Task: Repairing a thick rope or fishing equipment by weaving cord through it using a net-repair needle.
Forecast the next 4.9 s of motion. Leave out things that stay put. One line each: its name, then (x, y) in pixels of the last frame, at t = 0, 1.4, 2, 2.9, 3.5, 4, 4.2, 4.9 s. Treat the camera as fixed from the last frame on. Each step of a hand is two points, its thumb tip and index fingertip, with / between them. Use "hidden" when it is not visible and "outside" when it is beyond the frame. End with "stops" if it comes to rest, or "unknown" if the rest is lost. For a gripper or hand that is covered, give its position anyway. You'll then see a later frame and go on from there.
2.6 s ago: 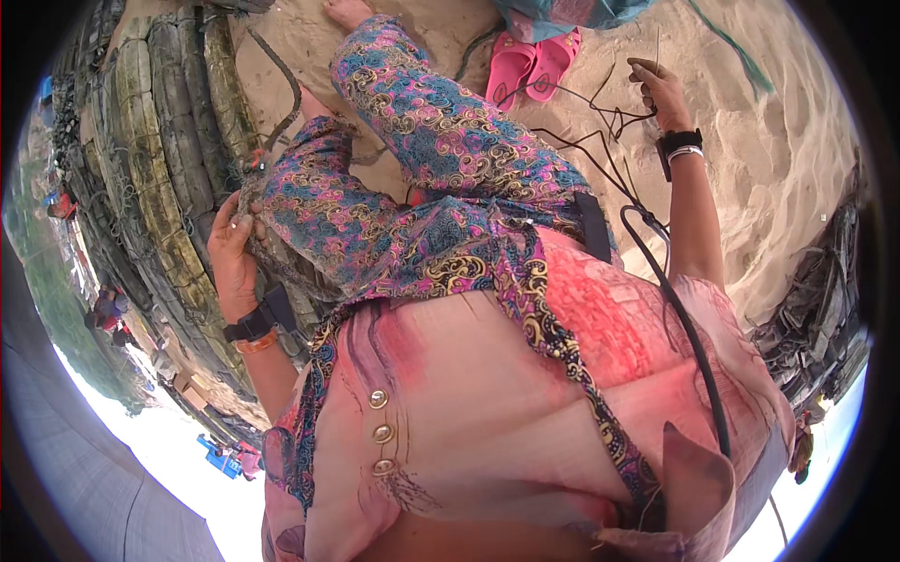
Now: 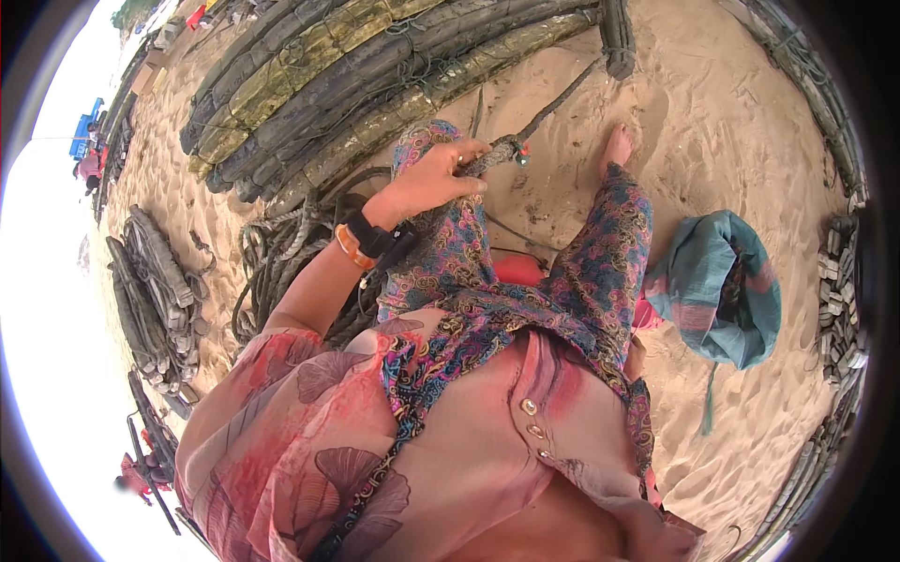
thick gray-green rope with orange knot: (512, 149) (506, 132) (509, 131) (630, 255) (450, 222) (474, 252) (502, 237) (414, 240)
metal repair needle: hidden (558, 255) (632, 194) (775, 277) (708, 218) (533, 177) (536, 193) (568, 180)
narrow bundle of dark gray strips: (616, 35) (616, 35) (616, 35) (616, 35) (747, 162) (596, 125) (592, 132) (580, 107)
left hand: (482, 184)/(490, 153) (454, 161)/(457, 133) (482, 166)/(490, 137) (544, 244)/(573, 223) (342, 207)/(367, 155) (454, 224)/(463, 185) (489, 270)/(495, 239) (506, 296)/(511, 268)
right hand: (624, 334)/(620, 327) (562, 281)/(566, 278) (639, 217)/(640, 217) (758, 255)/(751, 244) (666, 221)/(654, 213) (509, 212)/(501, 232) (537, 214)/(535, 225) (558, 193)/(553, 202)

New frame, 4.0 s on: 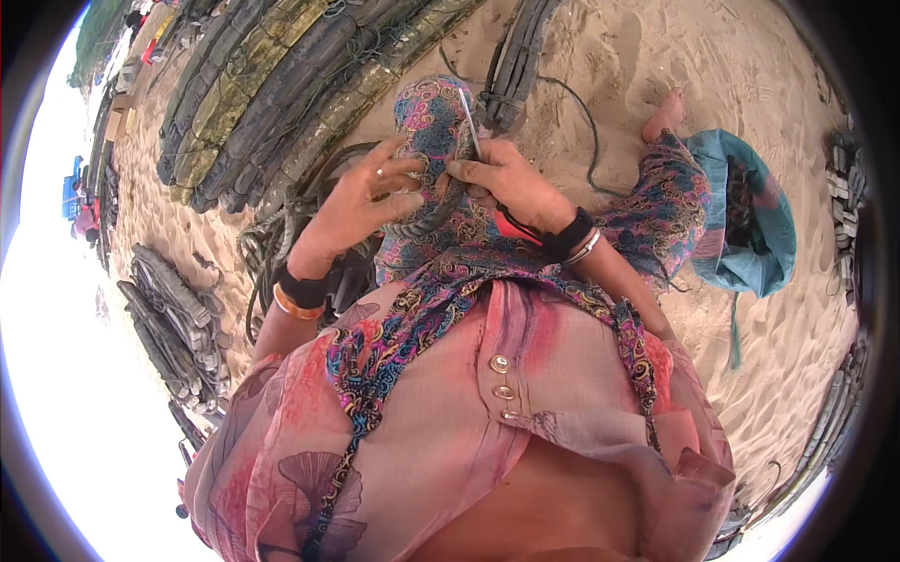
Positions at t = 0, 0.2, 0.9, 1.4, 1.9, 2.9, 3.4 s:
thick gray-green rope with orange knot: (429, 214) (461, 191) (376, 215) (384, 200) (365, 140) (476, 168) (498, 161)
metal repair needle: (470, 124) (486, 139) (531, 117) (552, 115) (576, 114) (525, 200) (588, 179)
narrow bundle of dark gray strips: (520, 53) (525, 62) (507, 68) stops
left hand: (404, 191)/(406, 150) (454, 227)/(455, 194) (476, 249)/(476, 220) (358, 197)/(368, 168) (360, 172)/(360, 155) (456, 182)/(483, 183) (480, 196)/(496, 157)
right hand: (453, 165)/(453, 186) (491, 159)/(493, 171) (524, 132)/(523, 142) (538, 153)/(534, 155) (559, 131)/(554, 132) (519, 164)/(506, 126) (519, 176)/(523, 146)

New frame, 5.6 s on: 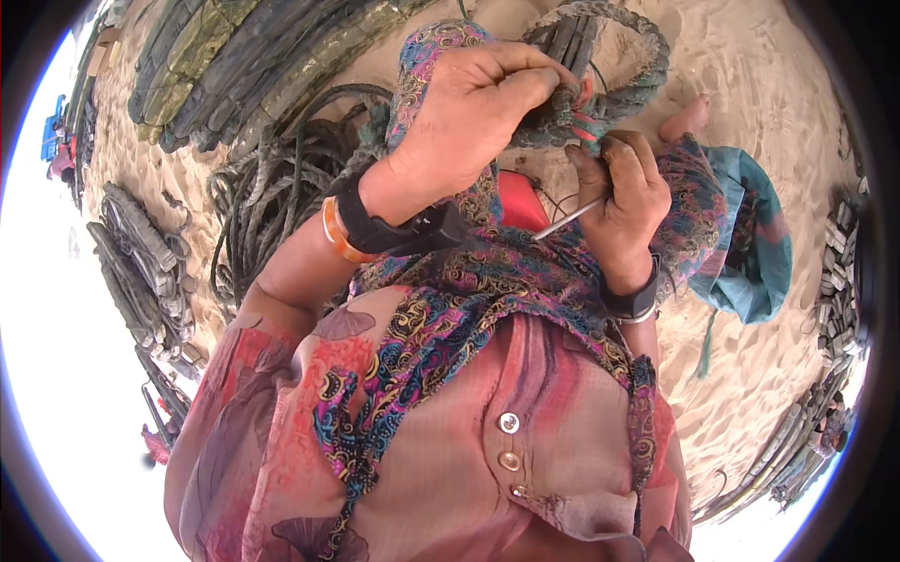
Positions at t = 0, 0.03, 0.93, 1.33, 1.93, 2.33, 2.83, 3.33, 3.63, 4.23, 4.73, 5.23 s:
thick gray-green rope with orange knot: (579, 110) (574, 113) (556, 138) (574, 145) (542, 115) (551, 119) (544, 148) (510, 162) (511, 140) (520, 74) (540, 94) (531, 108)
metal repair needle: (568, 219) (564, 222) (718, 173) (703, 149) (661, 137) (592, 158) (595, 182) (547, 192) (539, 158) (556, 83) (582, 112) (573, 117)
left hand: (558, 80)/(577, 95) (552, 73)/(573, 90) (556, 177)/(560, 118) (567, 153)/(547, 164) (550, 149)/(525, 144) (552, 166)/(528, 141) (530, 174)/(531, 138) (511, 178)/(503, 173) (518, 120)/(507, 128) (503, 36)/(509, 47) (537, 64)/(535, 81) (546, 92)/(525, 93)
right hand: (575, 151)/(593, 144) (574, 150)/(591, 143) (616, 149)/(614, 120) (608, 111)/(596, 108) (667, 151)/(634, 155) (635, 184)/(641, 176) (637, 193)/(645, 185) (583, 199)/(585, 198) (563, 175)/(559, 187) (576, 107)/(572, 116) (619, 143)/(623, 136) (610, 139)/(611, 134)

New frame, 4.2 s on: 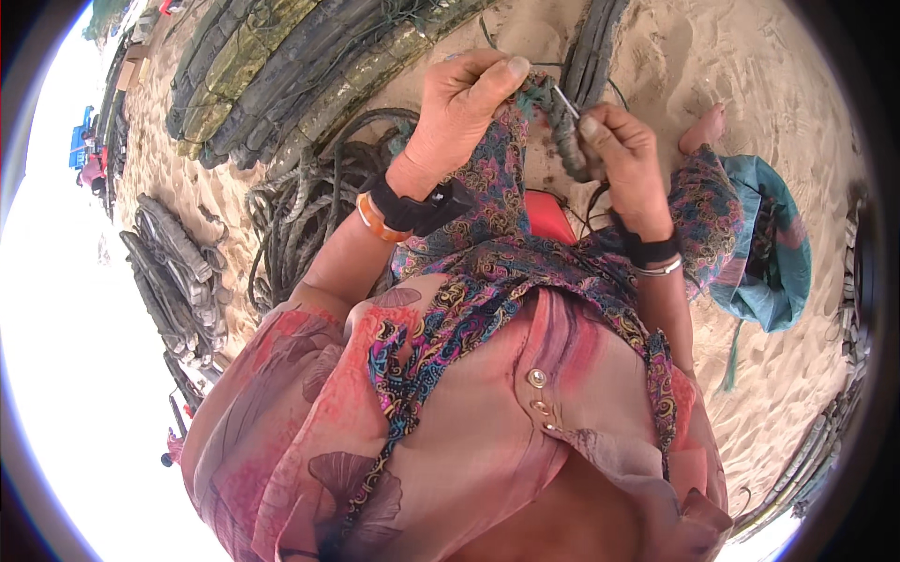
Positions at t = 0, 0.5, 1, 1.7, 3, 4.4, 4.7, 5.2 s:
thick gray-green rope with orange knot: (534, 98) (553, 116) (548, 128) (538, 108) (552, 153) (577, 126) (554, 149) (556, 111)
metal repair needle: (568, 104) (592, 129) (585, 134) (571, 112) (590, 147) (619, 124) (589, 153) (601, 146)
left hand: (516, 66)/(523, 74) (547, 90)/(548, 104) (559, 113)/(542, 114) (514, 75)/(540, 87) (578, 122)/(566, 135) (575, 75)/(578, 99) (579, 108)/(565, 135) (562, 111)/(571, 90)
right hand: (588, 124)/(584, 134) (628, 155)/(631, 149) (619, 152)/(620, 148) (587, 118)/(584, 128) (620, 155)/(621, 147) (652, 142)/(665, 145) (614, 155)/(622, 153) (597, 119)/(580, 126)

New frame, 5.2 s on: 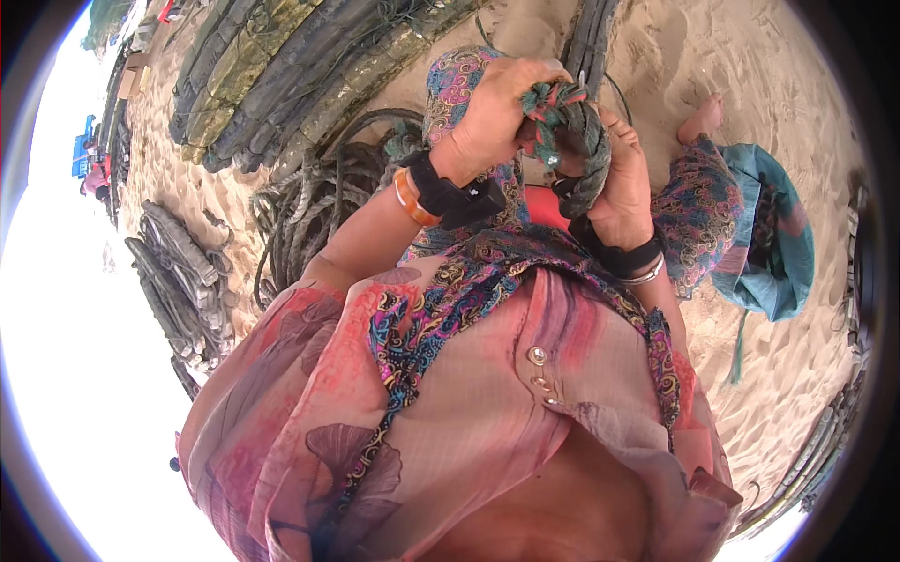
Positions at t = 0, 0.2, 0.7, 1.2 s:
thick gray-green rope with orange knot: (548, 104) (556, 109) (563, 119) (555, 134)
metal repair needle: (593, 136) (598, 133) (609, 126) (590, 123)
left hand: (555, 103)/(563, 83) (559, 70)/(574, 95) (554, 88)/(558, 87) (574, 75)/(558, 109)
right hand: (590, 110)/(573, 118) (601, 109)/(591, 116) (635, 141)/(649, 138) (620, 138)/(627, 134)

